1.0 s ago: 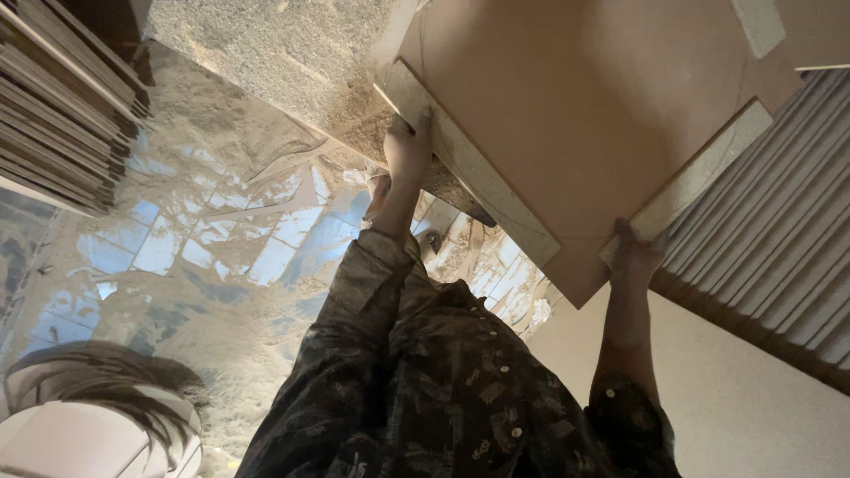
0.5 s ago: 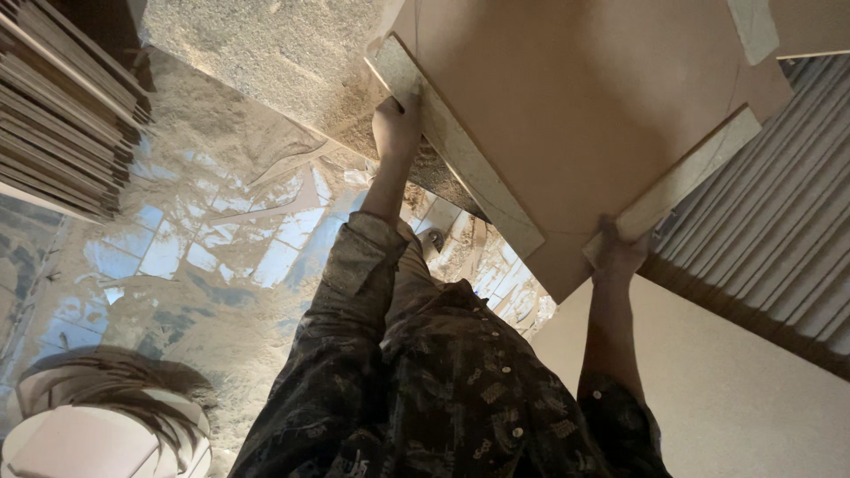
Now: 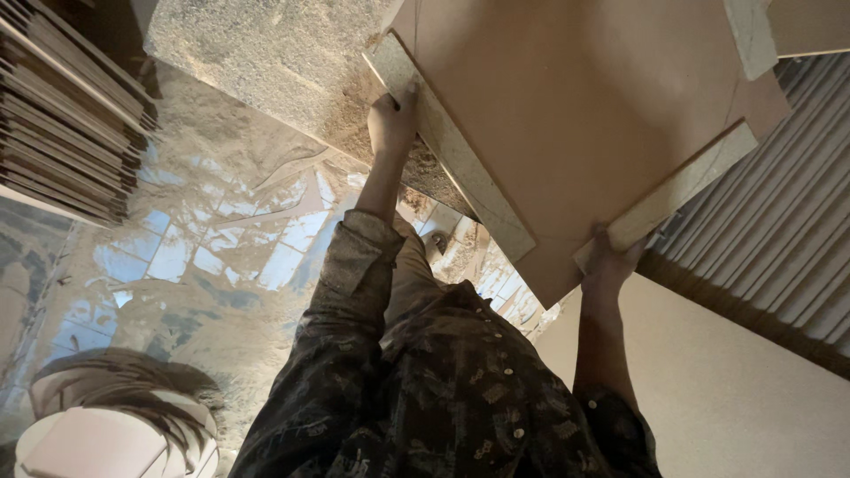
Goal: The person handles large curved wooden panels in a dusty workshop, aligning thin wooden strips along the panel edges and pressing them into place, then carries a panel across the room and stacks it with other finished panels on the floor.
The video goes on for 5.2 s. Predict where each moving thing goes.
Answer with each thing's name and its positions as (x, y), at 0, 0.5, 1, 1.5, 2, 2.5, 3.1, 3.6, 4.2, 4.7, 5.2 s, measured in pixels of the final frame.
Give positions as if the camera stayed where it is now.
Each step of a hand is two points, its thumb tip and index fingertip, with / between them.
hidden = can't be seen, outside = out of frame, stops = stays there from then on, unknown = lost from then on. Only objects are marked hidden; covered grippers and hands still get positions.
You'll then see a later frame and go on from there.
large brown wooden panel with pale edge strips: (574, 82) (580, 86) (570, 85) (563, 80) (576, 63) (595, 35) (572, 85) (566, 88) (579, 76) (604, 57) (588, 77)
left hand: (412, 87)/(411, 113) (408, 93)/(408, 117) (406, 71)/(402, 98) (427, 110)/(415, 103) (441, 53)/(435, 64) (458, 0)/(448, 33) (417, 62)/(411, 91) (409, 50)/(404, 78) (423, 75)/(418, 97) (439, 36)/(433, 58) (410, 93)/(405, 103)
right hand: (599, 227)/(636, 217) (596, 233)/(640, 216) (584, 231)/(612, 224) (564, 229)/(595, 229) (563, 208)/(590, 208) (574, 171)/(594, 178) (596, 217)/(599, 206) (577, 231)/(581, 220) (563, 226)/(566, 217) (580, 209)/(579, 203) (543, 242)/(542, 233)

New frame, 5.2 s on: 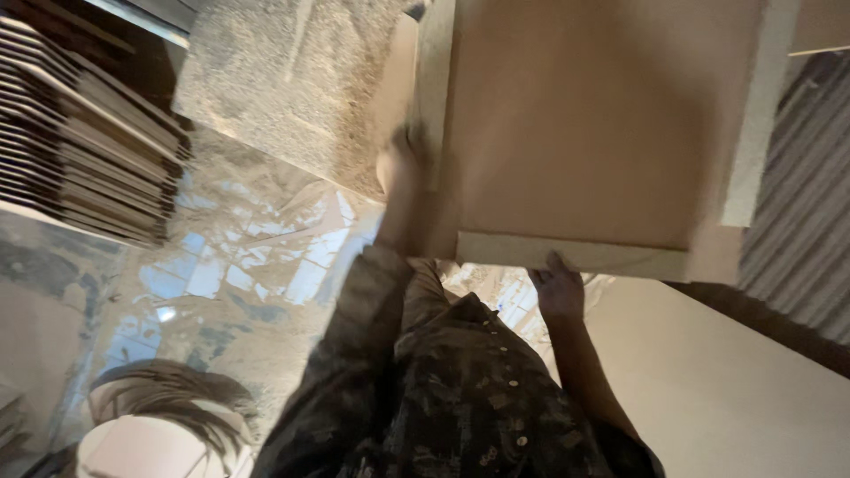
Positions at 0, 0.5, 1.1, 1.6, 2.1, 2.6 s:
left hand: (418, 122)/(415, 130) (412, 124)/(408, 140) (415, 66)/(410, 88) (403, 75)/(397, 96) (387, 62)/(384, 70) (399, 166)/(374, 156)
right hand: (556, 260)/(555, 251) (551, 259)/(554, 250) (600, 247)/(600, 232) (586, 264)/(577, 254) (556, 268)/(553, 256) (538, 256)/(531, 247)

